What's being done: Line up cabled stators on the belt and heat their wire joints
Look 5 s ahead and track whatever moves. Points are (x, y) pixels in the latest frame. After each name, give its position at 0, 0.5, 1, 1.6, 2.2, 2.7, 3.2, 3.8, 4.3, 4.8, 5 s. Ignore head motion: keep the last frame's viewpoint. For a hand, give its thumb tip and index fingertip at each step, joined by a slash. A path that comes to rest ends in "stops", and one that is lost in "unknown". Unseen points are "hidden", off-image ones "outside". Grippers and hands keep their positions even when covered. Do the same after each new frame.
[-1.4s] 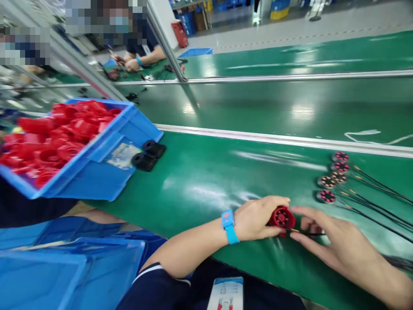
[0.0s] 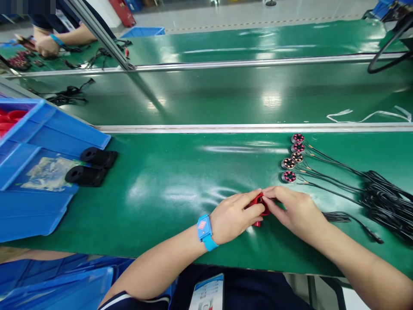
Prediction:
red plastic housing: (259, 207) (260, 208) (258, 211) (258, 211) (256, 210) (254, 212) (260, 216) (264, 222) (255, 212) stops
stator with black cable: (261, 203) (262, 205) (261, 207) (260, 208) (259, 208) (257, 210) (262, 213) (265, 220) (256, 210) (262, 215) (261, 214)
left hand: (262, 218)/(262, 211) (261, 220)/(263, 211) (261, 223)/(260, 215) (259, 220)/(261, 217) (257, 222)/(260, 212) (255, 221)/(258, 221) (260, 227)/(259, 218) (264, 233)/(259, 223) (260, 230)/(249, 205) (264, 232)/(261, 211) (263, 230)/(260, 213)
right hand: (268, 199)/(265, 202) (267, 199)/(263, 201) (268, 201)/(265, 203) (267, 202)/(265, 204) (266, 205)/(265, 206) (264, 208)/(262, 208) (267, 214)/(266, 210) (269, 227)/(269, 209) (287, 208)/(287, 206) (267, 208)/(263, 206) (267, 204)/(261, 203)

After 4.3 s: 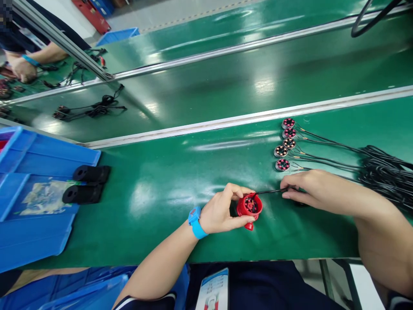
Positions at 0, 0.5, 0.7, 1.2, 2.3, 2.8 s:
left hand: (256, 223)/(243, 200) (261, 225)/(256, 204) (259, 223)/(256, 206) (263, 224)/(251, 201) (261, 222)/(250, 199) (252, 212)/(252, 190)
right hand: (284, 197)/(283, 194) (262, 200)/(257, 199) (261, 197)/(256, 196) (259, 200)/(256, 197) (259, 197)/(255, 196) (292, 199)/(287, 179)

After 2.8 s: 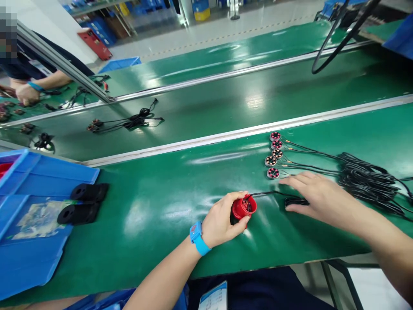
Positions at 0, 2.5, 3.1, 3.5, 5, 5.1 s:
copper-wound stator with black cable: hidden (116, 120) (125, 119) (117, 119) (199, 141) (215, 158)
copper-wound stator with black cable: hidden (116, 115) (125, 114) (120, 115) (201, 137) (217, 151)
right hand: (284, 204)/(278, 186) (173, 121)/(177, 105) (180, 119)/(185, 114) (174, 121)/(173, 116) (286, 149)/(277, 140) (308, 154)/(298, 146)

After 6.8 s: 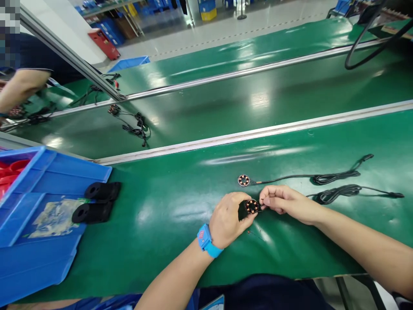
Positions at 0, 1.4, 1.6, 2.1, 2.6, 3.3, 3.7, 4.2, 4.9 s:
copper-wound stator with black cable: (252, 207) (245, 206) (245, 206) (245, 207) (244, 202) stops
copper-wound stator with black cable: (244, 180) (245, 184) (247, 185) (245, 189) stops
copper-wound stator with black cable: (113, 110) (113, 110) (113, 110) (113, 110) (113, 110) (113, 110) (113, 110) (160, 99) (202, 117)
copper-wound stator with black cable: (116, 109) (116, 109) (116, 109) (116, 109) (116, 109) (116, 109) (116, 109) (160, 95) (203, 115)
left hand: (254, 210)/(250, 199) (246, 187)/(247, 176) (249, 189)/(247, 179) (245, 224)/(244, 212) (243, 206)/(244, 199) (204, 163)/(207, 165) (201, 160)/(206, 163) (204, 160)/(208, 162) (214, 149)/(210, 142)
right hand: (262, 201)/(263, 206) (254, 186)/(255, 186) (256, 179)/(255, 183) (269, 210)/(264, 201) (267, 203)/(270, 201) (263, 168)/(265, 170) (197, 133)/(194, 118) (198, 118)/(197, 114) (267, 131)/(271, 127)

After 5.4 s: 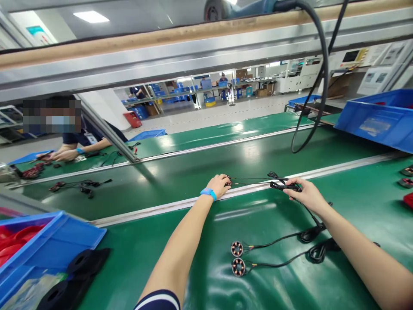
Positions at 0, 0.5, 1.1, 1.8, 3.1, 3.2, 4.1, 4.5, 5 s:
copper-wound stator with black cable: (228, 183) (241, 212) (233, 231) (234, 231) (236, 239) stops
copper-wound stator with black cable: (228, 178) (236, 204) (234, 212) (234, 212) (235, 216) (236, 217) (234, 226) stops
left hand: (229, 187)/(229, 185) (238, 218)/(236, 214) (239, 240)/(238, 234) (240, 242)/(238, 227) (238, 222)/(235, 209) (239, 223)/(237, 210) (203, 197)/(202, 199) (156, 202)/(159, 205) (159, 201)/(163, 205)
right hand: (283, 190)/(286, 186) (308, 200)/(307, 195) (249, 237)/(240, 226) (243, 224)/(240, 225) (240, 214)/(242, 214) (240, 212)/(242, 214) (249, 194)/(246, 194) (251, 191)/(250, 189) (249, 195)/(251, 194)

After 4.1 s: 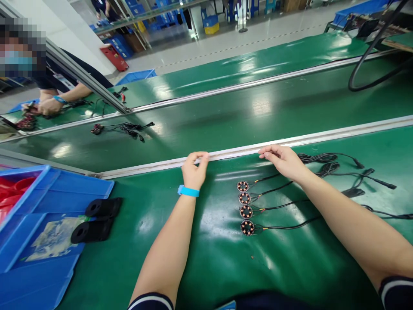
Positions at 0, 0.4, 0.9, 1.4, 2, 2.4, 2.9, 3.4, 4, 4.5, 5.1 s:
copper-wound stator with black cable: (96, 130) (96, 130) (96, 130) (96, 130) (96, 130) (102, 131) (101, 132) (97, 141) (181, 142) (213, 134) (240, 168)
pink-wound stator with black cable: (99, 127) (99, 127) (99, 127) (99, 127) (99, 127) (102, 127) (106, 126) (108, 133) (189, 136) (215, 131) (242, 161)
left hand: (207, 154)/(206, 156) (155, 157)/(159, 161) (158, 156)/(163, 160) (162, 155)/(167, 159) (166, 157)/(170, 162) (169, 155)/(169, 160) (170, 154)/(171, 160) (173, 156)/(172, 157) (197, 147)/(198, 137) (216, 142)/(215, 133) (245, 174)/(241, 163)
right hand: (264, 154)/(259, 153) (267, 149)/(264, 148) (263, 155)/(264, 153) (223, 146)/(226, 142) (163, 134)/(168, 118) (162, 127)/(166, 117) (167, 132)/(166, 124) (175, 136)/(172, 126) (258, 151)/(266, 141) (292, 143)/(296, 135) (339, 162)/(332, 157)

